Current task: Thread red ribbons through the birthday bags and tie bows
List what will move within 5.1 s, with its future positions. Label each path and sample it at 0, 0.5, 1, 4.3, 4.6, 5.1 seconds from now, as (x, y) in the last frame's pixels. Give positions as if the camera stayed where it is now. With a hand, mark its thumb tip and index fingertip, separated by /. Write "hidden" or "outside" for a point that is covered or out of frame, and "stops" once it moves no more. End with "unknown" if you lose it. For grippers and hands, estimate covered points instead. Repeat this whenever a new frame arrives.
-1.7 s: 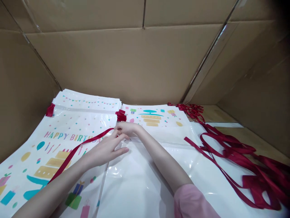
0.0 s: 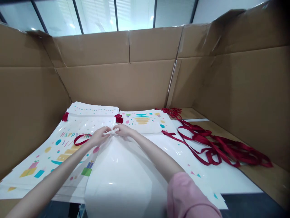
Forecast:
white Happy Birthday plastic bag: (131, 176) (143, 174) (144, 174) (141, 174) (144, 193) (144, 193)
red satin ribbon: (81, 140) (81, 140) (81, 140) hidden (185, 121) (152, 141)
thin metal threading wire: hidden hidden hidden hidden (119, 135) (100, 158)
left hand: (110, 134)/(111, 132) (133, 143)/(134, 137) (132, 143)/(133, 137) (129, 139)/(130, 134) (146, 138)/(152, 132) (140, 146)/(141, 147)
right hand: (117, 132)/(114, 129) (170, 140)/(167, 132) (166, 130)/(167, 131) unknown

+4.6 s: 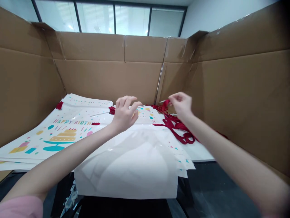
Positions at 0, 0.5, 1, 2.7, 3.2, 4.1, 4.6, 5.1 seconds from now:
white Happy Birthday plastic bag: (130, 156) (130, 156) (130, 156) (127, 155) (176, 114) (168, 162) (167, 154) (155, 148)
red satin ribbon: (167, 106) (142, 128) (143, 131) (119, 129) (126, 97) (94, 128) (101, 131) (105, 129)
thin metal threading wire: (113, 113) (95, 130) (92, 128) (44, 127) (18, 133) (20, 139) (57, 124) (75, 112)
left hand: (135, 111)/(140, 107) (130, 121)/(131, 124) (128, 123)/(129, 125) (105, 108)/(104, 111) (90, 94)/(90, 96) (91, 103)/(90, 106) (106, 104)/(104, 107) (112, 99)/(110, 102)
right hand: (170, 96)/(171, 97) (144, 116)/(143, 119) (141, 123)/(142, 122) (153, 126)/(157, 125) (164, 43)/(170, 48) (127, 142)/(126, 135) (121, 129)/(120, 127) (118, 125)/(112, 126)

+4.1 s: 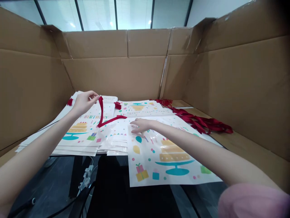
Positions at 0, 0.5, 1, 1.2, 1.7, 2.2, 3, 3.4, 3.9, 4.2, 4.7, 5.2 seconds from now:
white Happy Birthday plastic bag: (170, 148) (170, 142) (159, 138) (156, 135) (154, 136) (153, 136) (153, 137) (152, 137) (157, 133) stops
red satin ribbon: (101, 121) (109, 119) (113, 113) (115, 112) (114, 112) (114, 111) (114, 111) (114, 112) (115, 115) (119, 117) (123, 118) (122, 118)
thin metal threading wire: (48, 126) (72, 115) (85, 106) (90, 103) (90, 103) (89, 103) (89, 104) (89, 104) (94, 104) (103, 107) stops
left hand: (100, 97)/(99, 99) (112, 98)/(110, 101) (117, 93)/(116, 96) (118, 92)/(117, 95) (114, 92)/(113, 94) (112, 91)/(112, 94) (113, 92)/(112, 94) (113, 92)/(112, 95) (122, 105)/(120, 108) (126, 113)/(125, 116) stops
right hand: (132, 132)/(131, 126) (126, 121)/(125, 120) (123, 118)/(118, 119) (123, 118)/(116, 119) (122, 119)/(119, 117) (119, 119)/(117, 119) (118, 118)/(117, 119) (118, 117)/(117, 117) (129, 119)/(129, 119) stops

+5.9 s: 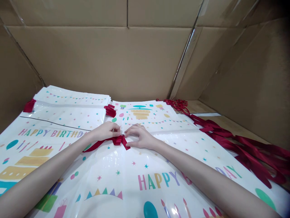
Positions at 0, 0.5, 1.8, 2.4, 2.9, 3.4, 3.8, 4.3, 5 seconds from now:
red satin ribbon: (116, 140) (116, 140) (117, 141) (116, 140) (114, 140) (107, 139) (106, 139) stops
thin metal threading wire: (72, 128) (69, 129) (86, 128) (89, 126) (89, 126) (80, 130) (81, 129) (80, 130) (91, 134)
left hand: (122, 134)/(117, 137) (122, 134)/(120, 135) (121, 135)/(123, 135) (122, 134)/(125, 134) (120, 134)/(122, 134) (111, 133)/(112, 136) (113, 133)/(114, 135) (112, 134)/(112, 136) (109, 135)/(108, 137)

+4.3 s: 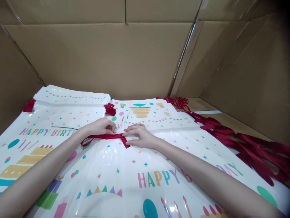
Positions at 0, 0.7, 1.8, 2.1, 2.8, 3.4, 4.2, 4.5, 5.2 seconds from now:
red satin ribbon: (104, 137) (104, 137) (108, 138) (108, 138) (112, 135) (117, 136) (120, 137) stops
thin metal threading wire: (79, 129) (90, 133) (112, 133) (115, 134) (121, 134) (120, 133) hidden hidden hidden
left hand: (112, 133)/(112, 135) (109, 134)/(108, 135) (116, 132)/(114, 134) (102, 132)/(103, 134) (103, 131)/(106, 134) (109, 132)/(109, 134) (114, 132)/(115, 135) (111, 132)/(112, 134) (114, 130)/(113, 133)

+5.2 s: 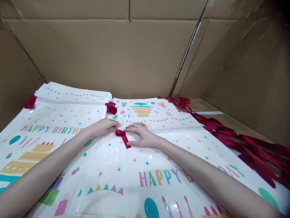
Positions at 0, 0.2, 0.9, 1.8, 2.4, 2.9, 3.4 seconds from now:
white Happy Birthday plastic bag: (180, 177) (180, 178) (180, 178) (171, 176) (159, 172) (157, 170) (159, 169)
red satin ribbon: (122, 134) (123, 135) (124, 137) (116, 138) (109, 141) stops
left hand: (115, 129)/(115, 131) (117, 129)/(116, 131) (121, 128)/(119, 130) (118, 118)/(119, 125) (118, 116)/(117, 112) stops
right hand: (127, 145)/(123, 132) (127, 145)/(123, 132) (127, 145)/(124, 131) (116, 145)/(114, 124) (109, 143)/(111, 118) (164, 120)/(161, 115) (184, 124)/(186, 125)

